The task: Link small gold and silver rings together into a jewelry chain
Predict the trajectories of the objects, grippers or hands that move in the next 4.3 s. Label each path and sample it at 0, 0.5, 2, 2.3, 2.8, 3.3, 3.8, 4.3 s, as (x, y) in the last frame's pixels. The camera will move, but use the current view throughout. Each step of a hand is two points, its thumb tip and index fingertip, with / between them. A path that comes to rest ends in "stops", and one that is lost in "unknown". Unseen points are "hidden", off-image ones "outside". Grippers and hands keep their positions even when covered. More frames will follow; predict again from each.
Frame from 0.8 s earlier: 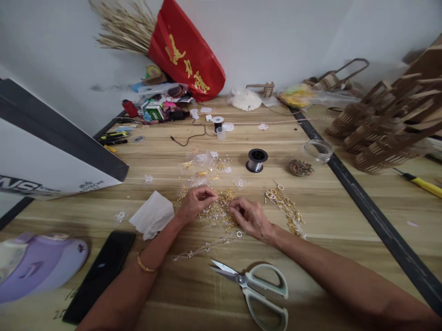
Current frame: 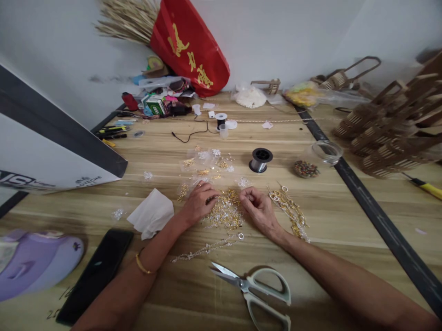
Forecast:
left hand: (217, 198)/(223, 197) (219, 199)/(221, 200) (215, 197)/(217, 198) (217, 199)/(218, 200) (219, 207)/(219, 208) (219, 210)/(219, 214) stops

